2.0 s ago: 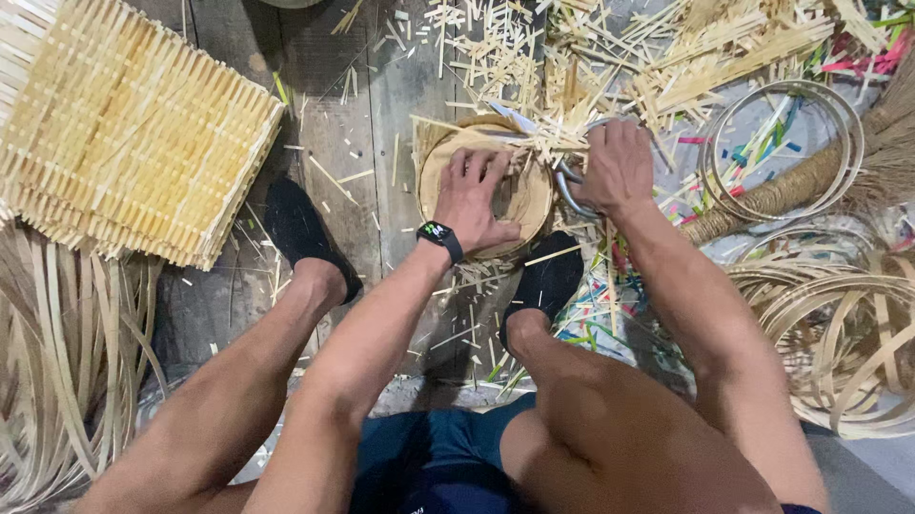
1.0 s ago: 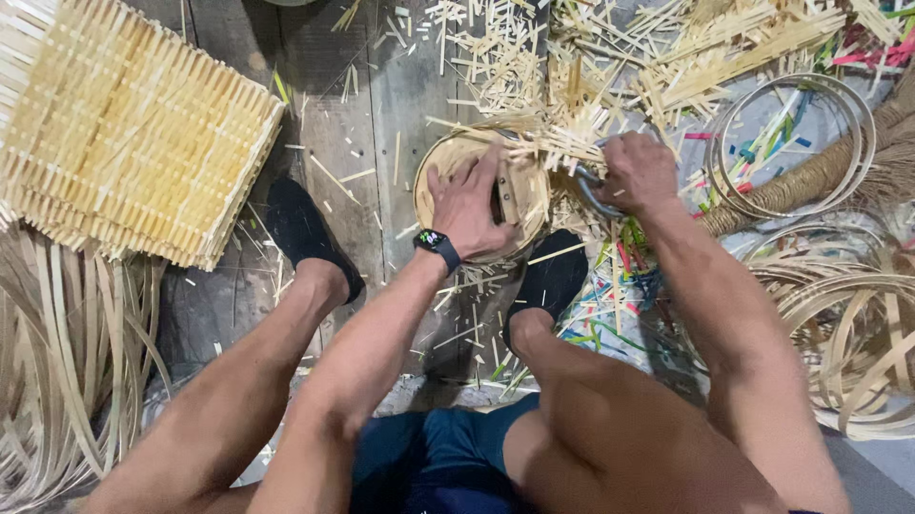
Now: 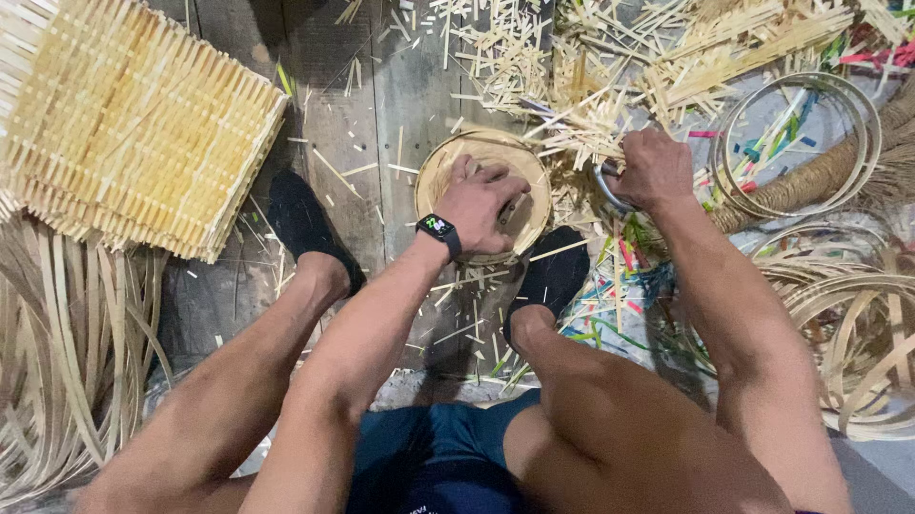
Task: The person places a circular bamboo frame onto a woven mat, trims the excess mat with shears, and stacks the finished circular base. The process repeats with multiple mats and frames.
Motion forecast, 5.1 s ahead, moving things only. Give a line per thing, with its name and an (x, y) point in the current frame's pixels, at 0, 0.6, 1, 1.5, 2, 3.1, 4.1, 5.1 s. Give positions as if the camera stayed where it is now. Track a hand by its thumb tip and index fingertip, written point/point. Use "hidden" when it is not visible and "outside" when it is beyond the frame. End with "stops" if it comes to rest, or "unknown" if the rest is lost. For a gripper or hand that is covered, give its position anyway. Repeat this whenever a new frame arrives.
large metal shears: (598, 151) (651, 128) (664, 99) stops
round wooden mold: (483, 194) (484, 190) (516, 202) (521, 202) (500, 205) (498, 173) (528, 176) (621, 173)
round woven bamboo base: (483, 194) (484, 193) (504, 206) (504, 207) (497, 204) (495, 168) (506, 158) (487, 111)
left hand: (502, 243)/(522, 185) (521, 216)/(521, 176) (505, 145)/(500, 136) (511, 143)/(504, 134) (444, 184)/(436, 180) (467, 221)/(474, 215) (458, 153)/(461, 137) (463, 198)/(481, 171)
right hand: (602, 169)/(631, 151) (632, 153)/(686, 149) (555, 190)/(562, 185) (550, 187)/(560, 185) (551, 208)/(560, 207) (542, 210)/(538, 218) (550, 178)/(530, 166) (618, 183)/(677, 144)

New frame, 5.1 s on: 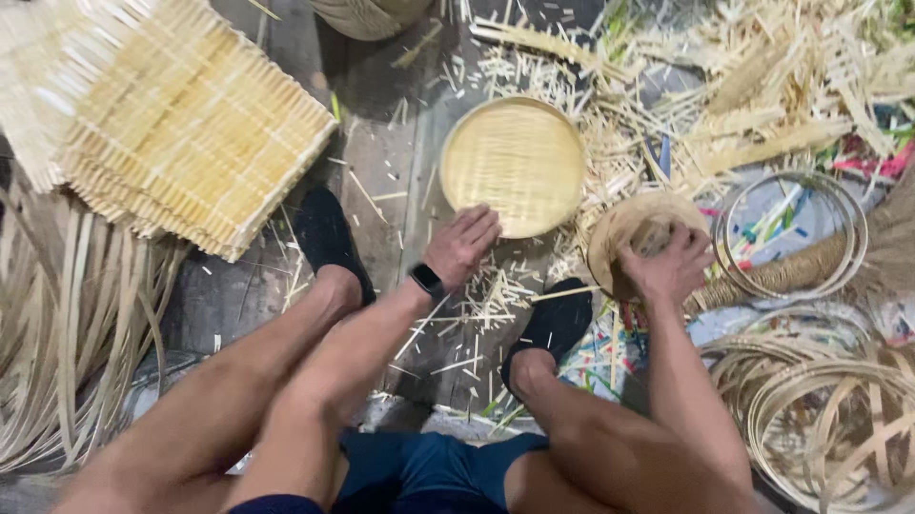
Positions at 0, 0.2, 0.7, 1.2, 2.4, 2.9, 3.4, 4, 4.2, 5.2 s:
round wooden mold: (646, 243) (643, 246) (640, 242) (613, 237) (413, 260) (413, 260) hidden hidden hidden hidden
round woven bamboo base: (512, 167) (471, 23) outside outside hidden hidden hidden hidden hidden hidden
square woven bamboo mat: (193, 121) (193, 121) (193, 121) (193, 121) (188, 111) (423, 168) (500, 197) stops
thin bamboo ring: (792, 236) (792, 236) (792, 236) (792, 236) (792, 236) (792, 236) (792, 236) (792, 236) (826, 217) (523, 207)
left hand: (476, 242)/(498, 219) (416, 124)/(437, 95) outside (426, 81)/(421, 29) (267, 171)/(252, 135) (422, 257)/(451, 223) (428, 202)/(406, 184) (439, 200)/(425, 187) (416, 187)/(391, 170) (413, 150)/(429, 174)
right hand: (620, 248)/(676, 222) (619, 249)/(676, 221) (618, 250)/(676, 225) (626, 241)/(663, 218) (575, 234)/(555, 242) (602, 221)/(565, 224) (563, 228)/(568, 226) (717, 225)/(739, 220) (778, 279)/(797, 268) (633, 174)/(608, 167)

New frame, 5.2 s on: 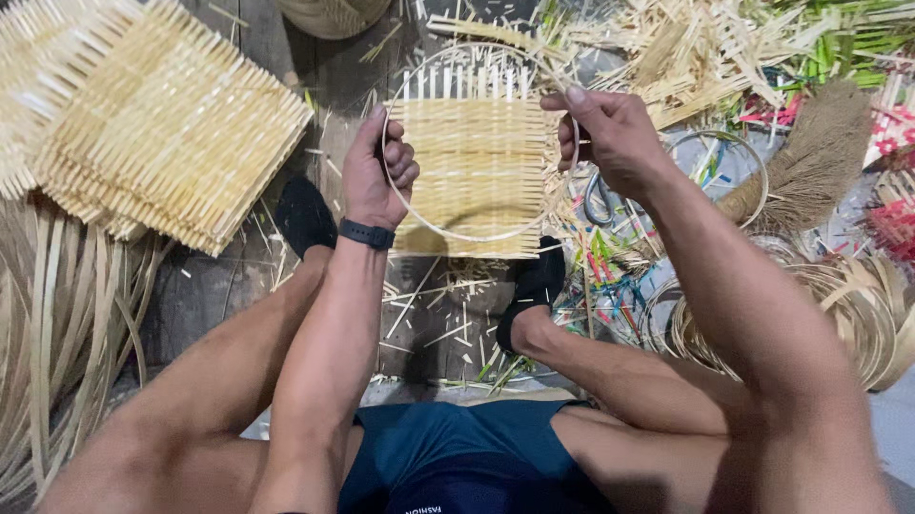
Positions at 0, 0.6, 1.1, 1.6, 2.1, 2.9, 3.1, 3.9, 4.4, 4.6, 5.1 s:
large metal shears: (606, 193) (606, 193) (606, 193) (606, 193) (606, 193) (606, 193) (606, 193) (606, 193) (606, 193) (606, 193) (600, 164)
round wooden mold: hidden hidden hidden hidden hidden hidden hidden hidden hidden (497, 153) (451, 147)
square woven bamboo mat: (469, 168) (469, 168) (469, 168) (469, 168) (469, 168) (469, 166) (476, 170) (461, 186) (459, 155) (472, 171) (437, 167)
thin bamboo ring: (479, 143) (459, 174) (460, 180) (461, 183) (461, 192) (470, 176) (470, 182) (461, 192) (458, 156) (469, 176) (429, 177)
left hand: (374, 111)/(391, 133) (394, 177)/(388, 168) (397, 181)/(389, 174) (397, 187)/(389, 180) (400, 192)/(389, 186) (454, 112)/(452, 110) (455, 114)/(454, 111) (453, 106)/(443, 126) (469, 129)/(447, 105) (451, 194)/(457, 192) (426, 215)/(406, 175)
right hand: (565, 99)/(544, 106) (523, 170)/(526, 158) (521, 171)/(526, 161) (523, 173)/(527, 165) (520, 182)/(525, 174) (430, 249)/(431, 197) (431, 246)/(429, 196) (486, 112)/(493, 135) (670, 140)/(683, 133) (623, 210)/(630, 209) (596, 203)/(634, 165)

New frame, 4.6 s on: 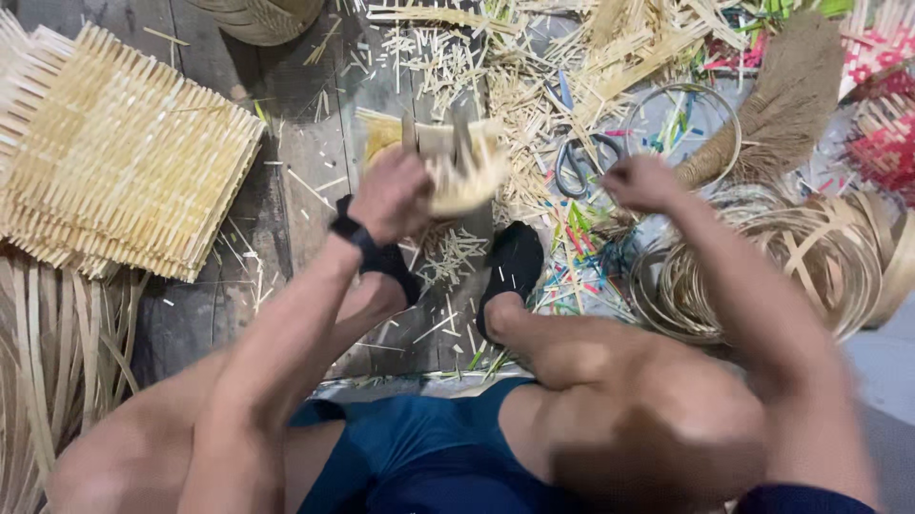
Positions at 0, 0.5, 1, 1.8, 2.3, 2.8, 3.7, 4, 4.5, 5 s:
large metal shears: (580, 143) (576, 136) (577, 176) (607, 66) (534, 170) (515, 148) (522, 149) (541, 163) (537, 164) (512, 149)
round wooden mold: (436, 150) (401, 170) (405, 162) (405, 161) (425, 161) (426, 158) (434, 165) (439, 166) (425, 165) (433, 169)
square woven bamboo mat: (436, 164) (406, 160) (408, 157) (409, 157) (431, 156) (430, 155) (433, 167) stops
thin bamboo ring: (436, 168) (400, 170) (403, 164) (402, 164) (424, 164) (425, 161) (432, 165) stops
left hand: (417, 191)/(422, 189) (399, 213)/(374, 175) (440, 175)/(377, 129) (441, 178)/(382, 121) (453, 187)/(424, 116) (464, 182)/(420, 125) (449, 213)/(450, 140) (457, 212)/(453, 142) (494, 129)/(498, 139) (453, 188)/(400, 142)
right hand: (600, 184)/(608, 182) (576, 178)/(611, 135) (596, 196)/(585, 183) (594, 104)/(593, 115) (528, 187)/(550, 175) (537, 160)/(546, 146) (541, 158)/(547, 149) (532, 177)/(546, 178) (557, 193)/(518, 216) (513, 170)/(541, 147)

